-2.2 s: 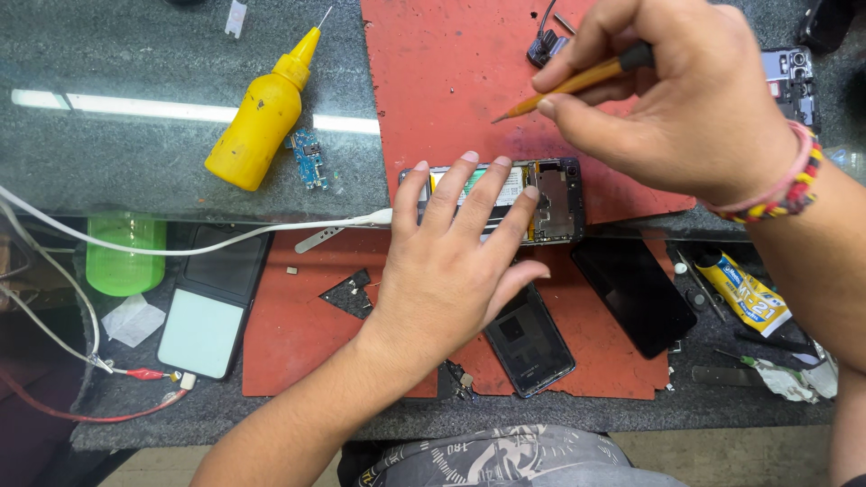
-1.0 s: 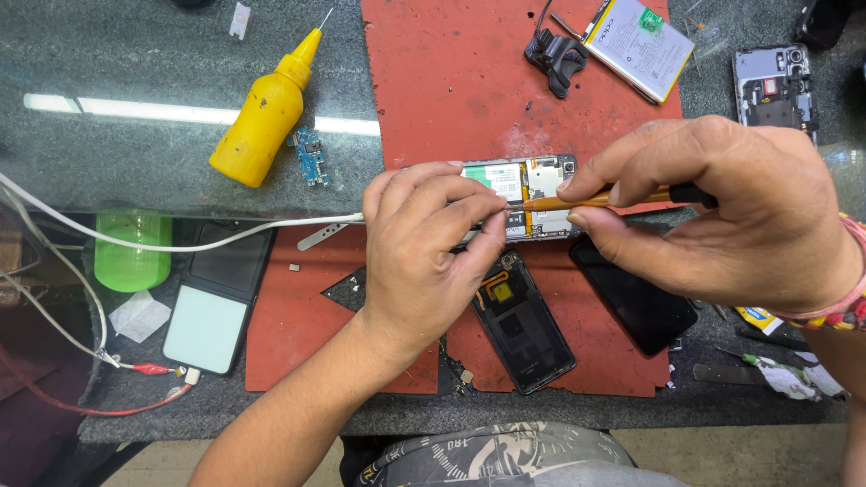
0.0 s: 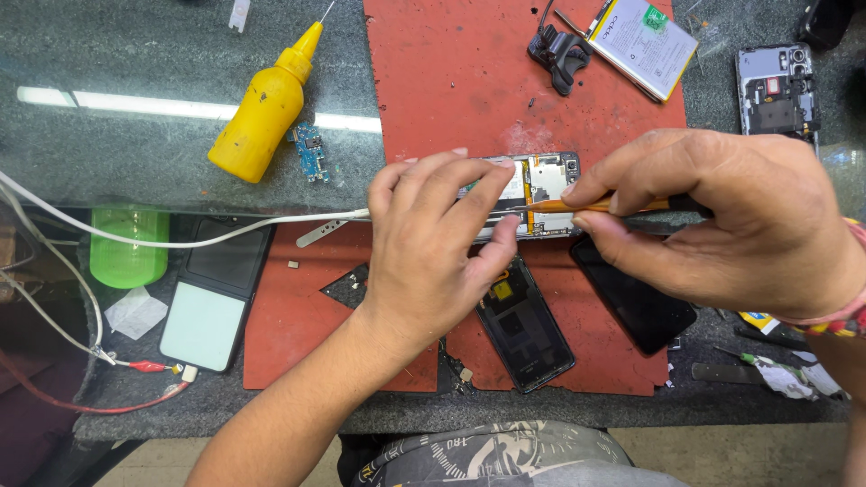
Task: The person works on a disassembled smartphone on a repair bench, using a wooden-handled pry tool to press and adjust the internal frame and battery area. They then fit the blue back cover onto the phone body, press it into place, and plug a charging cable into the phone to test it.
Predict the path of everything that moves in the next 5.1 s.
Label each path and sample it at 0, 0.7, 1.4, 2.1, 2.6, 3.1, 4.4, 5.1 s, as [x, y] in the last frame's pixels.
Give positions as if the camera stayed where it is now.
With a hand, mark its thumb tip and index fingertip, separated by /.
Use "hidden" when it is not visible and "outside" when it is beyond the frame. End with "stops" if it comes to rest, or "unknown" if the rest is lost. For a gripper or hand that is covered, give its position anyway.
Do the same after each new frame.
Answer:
orange precision screwdriver with black cap: [595, 204] [625, 216] [622, 217] [600, 221] [587, 211] [591, 204] [571, 203] [654, 135]
left hand: [509, 227]/[507, 176] [518, 253]/[529, 202] [519, 249]/[533, 200] [505, 245]/[527, 207] [498, 236]/[530, 202] [499, 232]/[533, 199] [507, 223]/[542, 186] [507, 223]/[544, 188]
right hand: [588, 220]/[625, 196] [593, 242]/[609, 217] [595, 239]/[612, 217] [574, 255]/[590, 214] [567, 257]/[563, 211] [576, 241]/[580, 201] [584, 236]/[596, 194] [608, 170]/[629, 142]

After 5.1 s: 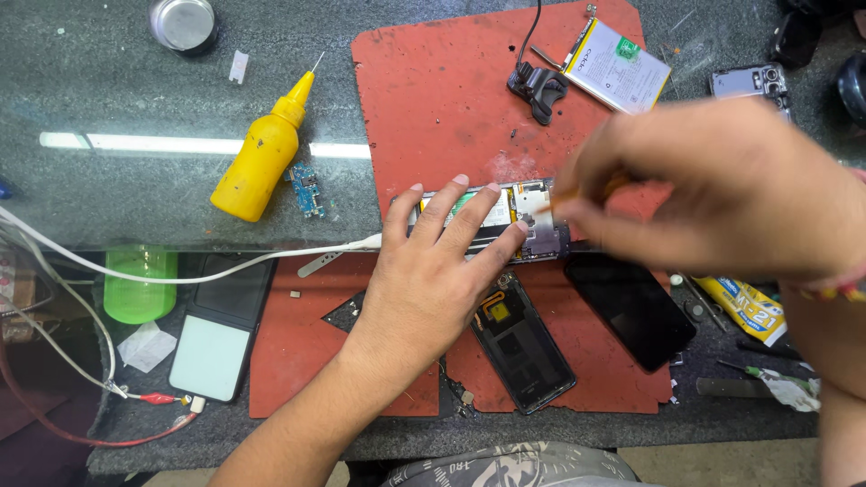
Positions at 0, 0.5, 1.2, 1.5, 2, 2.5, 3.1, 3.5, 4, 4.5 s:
orange precision screwdriver with black cap: [609, 185] [573, 74] [608, 268] [592, 289] [613, 275] [667, 201] [514, 116] [536, 117] [682, 236] [687, 267]
left hand: [487, 261]/[520, 227] [484, 267]/[513, 230] [509, 270]/[536, 227] [512, 274]/[541, 229] [515, 278]/[540, 235] [504, 277]/[528, 233] [507, 276]/[525, 231] [506, 279]/[525, 234] [507, 276]/[531, 235] [513, 271]/[541, 231]
right hand: [570, 217]/[586, 192] [548, 82]/[589, 43] [599, 262]/[581, 216] [582, 282]/[567, 233] [599, 278]/[586, 235] [703, 187]/[658, 188] [499, 131]/[508, 114] [516, 122]/[525, 106] [663, 233]/[676, 216] [668, 264]/[684, 251]

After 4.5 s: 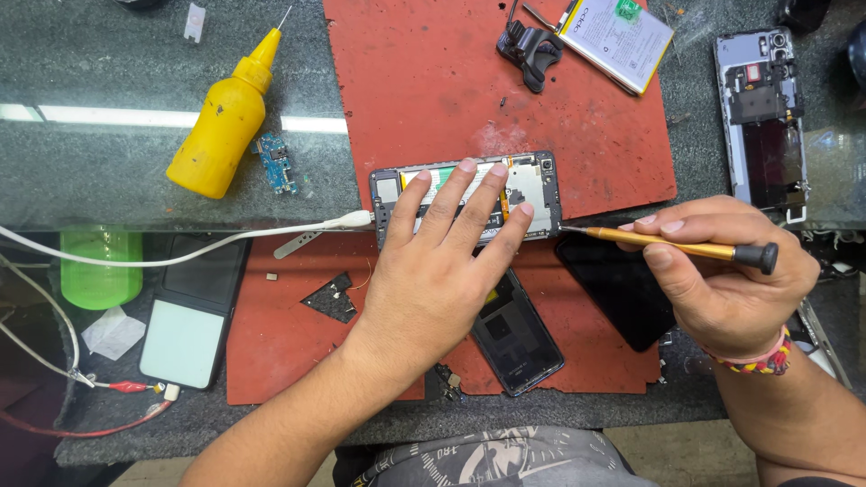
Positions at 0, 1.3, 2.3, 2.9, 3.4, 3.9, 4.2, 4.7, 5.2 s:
orange precision screwdriver with black cap: [674, 245] [671, 319] [637, 288] [711, 264] [712, 233] [737, 260] [771, 273] [818, 292] [856, 308]
opened smartphone body with battery: [465, 202] [465, 202] [465, 202] [465, 202] [465, 202] [465, 202] [465, 202] [465, 202] [499, 184]
left hand: [491, 250]/[521, 206] [482, 293]/[488, 272] [414, 302]/[413, 285] [513, 237]/[541, 195] [518, 240]/[556, 193] [508, 245]/[546, 194] [496, 249]/[541, 197] [485, 253]/[518, 203] [478, 196]/[485, 157]
right hand: [655, 242]/[672, 228] [650, 318]/[671, 297] [625, 291]/[637, 272] [703, 274]/[704, 247] [698, 243]/[715, 212] [743, 275]/[716, 248] outside/[844, 383] [848, 415]/[790, 358] outside/[794, 285]

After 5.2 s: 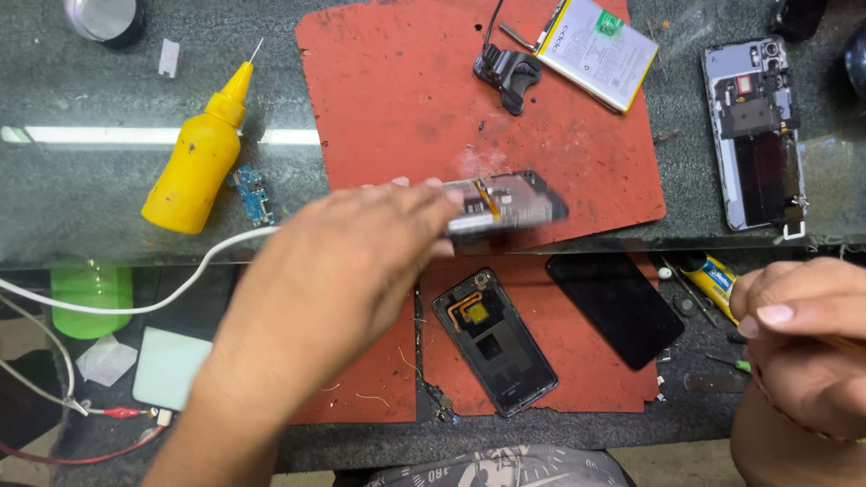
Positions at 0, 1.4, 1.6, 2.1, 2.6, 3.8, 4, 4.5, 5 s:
orange precision screwdriver with black cap: [842, 344] [514, 341] [520, 340] [526, 320] [591, 315] [612, 400] [592, 395] [605, 349] [545, 358]
opened smartphone body with battery: [474, 211] [400, 290] [394, 291] [399, 290] [404, 274] [482, 218] [477, 228] [465, 230] [453, 231]
white charging cable: [156, 306] [105, 271] [103, 278] [104, 280] [93, 298] [154, 313] [156, 307] [154, 297] [154, 297]
left hand: [431, 244]/[439, 202] [357, 291]/[381, 257] [342, 287]/[371, 253] [353, 289]/[381, 255] [372, 281]/[381, 246] [564, 259]/[578, 216] [548, 274]/[565, 223] [510, 299]/[529, 253] [482, 313]/[490, 299]
right hand: outside/[778, 317] [431, 367]/[425, 337] [438, 360]/[430, 350] [446, 344]/[441, 344] [530, 330]/[518, 318] [591, 398]/[584, 374] [593, 402]/[570, 372] [589, 359]/[577, 327] [529, 366]/[527, 334]

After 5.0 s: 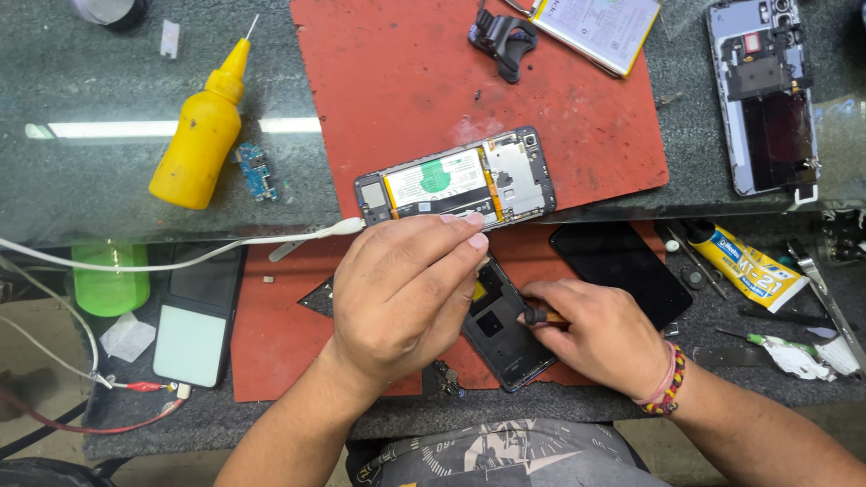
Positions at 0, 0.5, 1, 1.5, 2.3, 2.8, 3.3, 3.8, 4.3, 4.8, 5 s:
orange precision screwdriver with black cap: [544, 318] [596, 328] [629, 235] [655, 263] [577, 287] [560, 274] [565, 287] [548, 263] [526, 280] [515, 284] [518, 285]
blue phone back cover with black inside: [501, 322] [532, 363] [567, 176] [497, 176] [490, 183] [487, 180] [491, 183] [494, 182] [493, 180] [495, 178] [484, 175]
left hand: [473, 261]/[478, 241] [396, 267]/[377, 253] [474, 379]/[420, 229] [367, 249]/[369, 233] [381, 231]/[398, 219] [382, 223]/[394, 215] [380, 227]/[393, 219] [379, 226]/[391, 218] [374, 226]/[386, 215] [370, 228]/[385, 210] [364, 231]/[371, 197]
right hand: [528, 326]/[527, 295] [570, 356]/[560, 349] [567, 252]/[562, 229] [568, 218]/[601, 199] [556, 223]/[545, 217] [549, 218]/[533, 206] [552, 214]/[534, 206] [535, 217]/[524, 206] [508, 236]/[497, 216] [494, 243]/[490, 221] [503, 245]/[500, 226]

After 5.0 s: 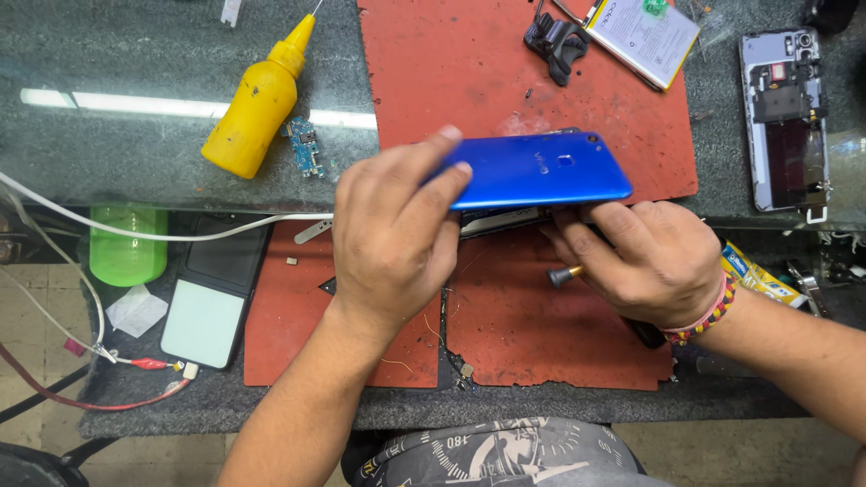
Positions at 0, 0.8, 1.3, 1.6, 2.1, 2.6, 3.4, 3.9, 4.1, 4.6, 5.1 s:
orange precision screwdriver with black cap: [574, 272] [579, 274] [579, 275] [581, 272] [593, 267] [579, 272] [582, 267] [598, 259] [600, 263] [569, 275] [586, 272]
blue phone back cover with black inside: [528, 170] [510, 131] [511, 135] [509, 135] [510, 134] [507, 135] [506, 134] [505, 133] [505, 134] [502, 137] [504, 142]
left hand: [435, 207]/[456, 171] [434, 196]/[418, 165] [530, 244]/[541, 215] [529, 236]/[542, 208] [518, 227]/[532, 203] [519, 233]/[535, 207] [522, 231]/[539, 208] [512, 231]/[535, 208] [503, 227]/[524, 204] [504, 228]/[517, 209] [505, 233]/[522, 212]
right hand: [559, 233]/[561, 213] [551, 229]/[559, 200] [558, 231]/[562, 200] [556, 232]/[560, 200] [581, 237]/[558, 209] [571, 232]/[559, 205] [584, 225]/[556, 204] [567, 228]/[553, 206] [568, 227]/[552, 204] [559, 233]/[552, 206] [564, 235]/[551, 214]

